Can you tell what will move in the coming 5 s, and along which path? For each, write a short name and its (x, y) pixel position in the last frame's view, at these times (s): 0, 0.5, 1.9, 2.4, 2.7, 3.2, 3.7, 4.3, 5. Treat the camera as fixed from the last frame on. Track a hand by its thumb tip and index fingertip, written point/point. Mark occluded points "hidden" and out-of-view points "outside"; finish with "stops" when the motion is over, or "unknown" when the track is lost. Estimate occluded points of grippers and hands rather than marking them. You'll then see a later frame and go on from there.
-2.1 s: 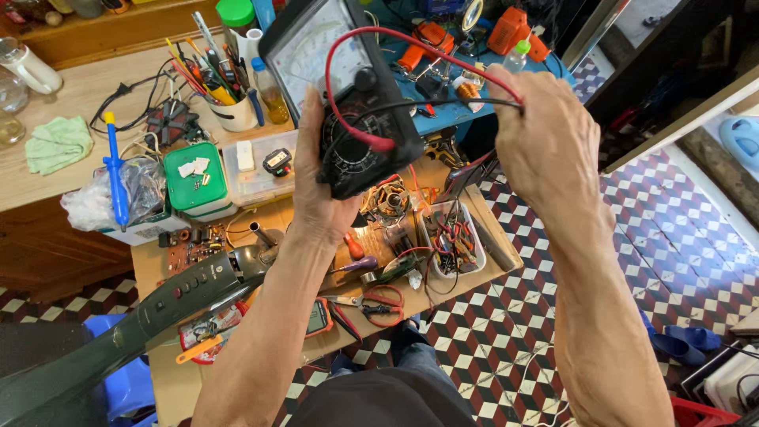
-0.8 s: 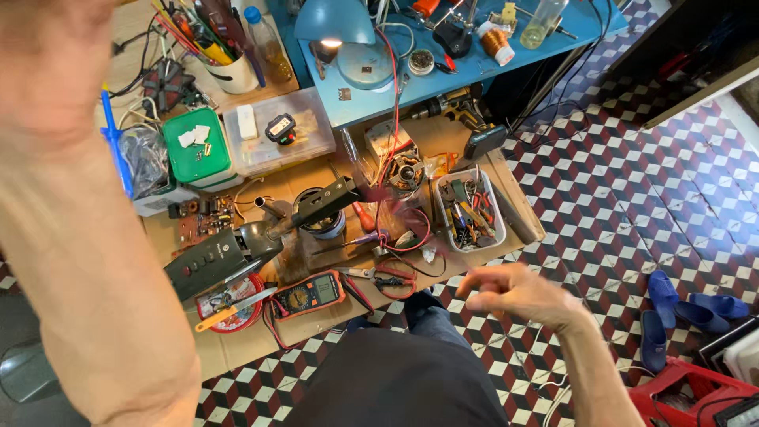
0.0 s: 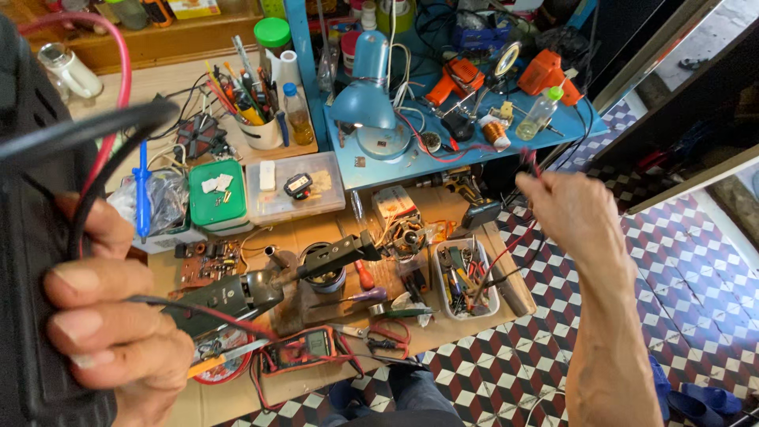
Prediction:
black analog multimeter: (42, 237) (107, 178) (485, 269) (481, 271) (480, 268) (480, 274) stops
red test probe with lead: (522, 225) outside (641, 357) (624, 301) (600, 270) (670, 273) (466, 327) (441, 329) (468, 323)
black test probe with lead: (522, 263) hidden (722, 339) (658, 288) (650, 270) (644, 267) (546, 352) (427, 340) (461, 337)
left hand: (58, 246)/(80, 226) (239, 192)/(293, 176) (497, 257)/(487, 262) (501, 275)/(478, 260) (501, 277)/(477, 250) (570, 314)/(611, 353) (476, 340)/(490, 347) (450, 343)/(464, 355) (478, 332)/(494, 345)
right hand: (521, 178)/(534, 207) outside outside (685, 298)/(666, 296) (674, 281)/(655, 282) (687, 301)/(667, 295) (624, 425)/outside (483, 290)/(489, 291) (483, 289)/(491, 292)

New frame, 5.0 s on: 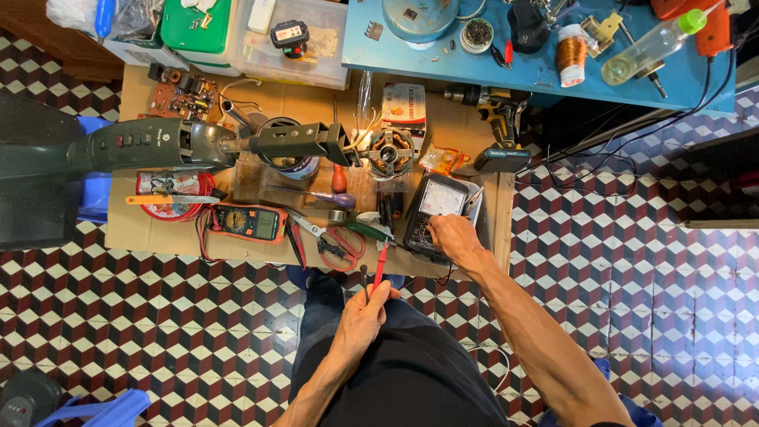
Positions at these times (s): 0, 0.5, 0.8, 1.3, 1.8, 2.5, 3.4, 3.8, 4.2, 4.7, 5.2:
black analog multimeter: (435, 215) (437, 217) (435, 215) (457, 198) stops
red test probe with lead: (379, 268) (399, 235) (398, 235) (429, 235) (429, 266) (410, 246) (388, 255) (385, 257) (378, 252) (312, 218) (270, 248)
black test probe with lead: (364, 280) (389, 227) (388, 225) (387, 228) (398, 242) (396, 256) (376, 263) (374, 264) (344, 255) (179, 257) (171, 248)
left hand: (383, 284)/(396, 300) (413, 247)/(405, 257) (407, 246)/(404, 257) (416, 253)/(415, 247) (388, 286)/(386, 269) (385, 249)/(387, 225) (376, 247)/(381, 244) (373, 251)/(378, 249) (341, 248)/(351, 241) (167, 244)/(180, 235) (157, 213)/(174, 215)
right hand: (431, 228)/(437, 234) (458, 213)/(457, 222) (452, 216)/(464, 216) (447, 237)/(440, 235) (409, 265)/(398, 254) (399, 250)/(400, 230) (385, 264)/(384, 243) (383, 264)/(381, 246) (366, 260)/(372, 228) (314, 218)/(310, 212) (266, 235)/(268, 228)

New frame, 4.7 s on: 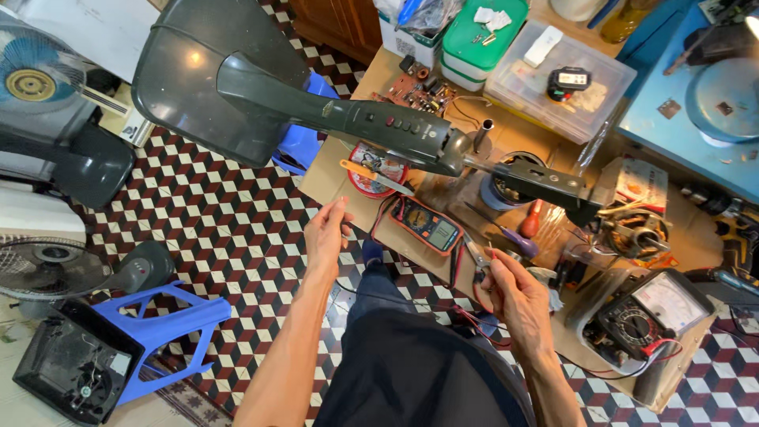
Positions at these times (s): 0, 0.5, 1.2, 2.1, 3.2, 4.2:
red test probe with lead: (492, 263) (427, 262) (355, 254) (360, 255) (356, 269) (301, 258)
black test probe with lead: (340, 219) (323, 201) (351, 240) (349, 254) (340, 271) hidden
black fan power cord: hidden hidden hidden (186, 56) (196, 74) (219, 163)
left hand: (342, 204)/(349, 200) (331, 167)/(339, 175) (351, 237)/(357, 244) (262, 88)/(266, 86) (283, 95)/(284, 101) (194, 211)/(208, 215)
right hand: (500, 267)/(488, 255) (434, 250)/(431, 242) (341, 257)/(345, 264) (346, 240)/(350, 238) (342, 260)/(346, 262) (282, 242)/(279, 265)

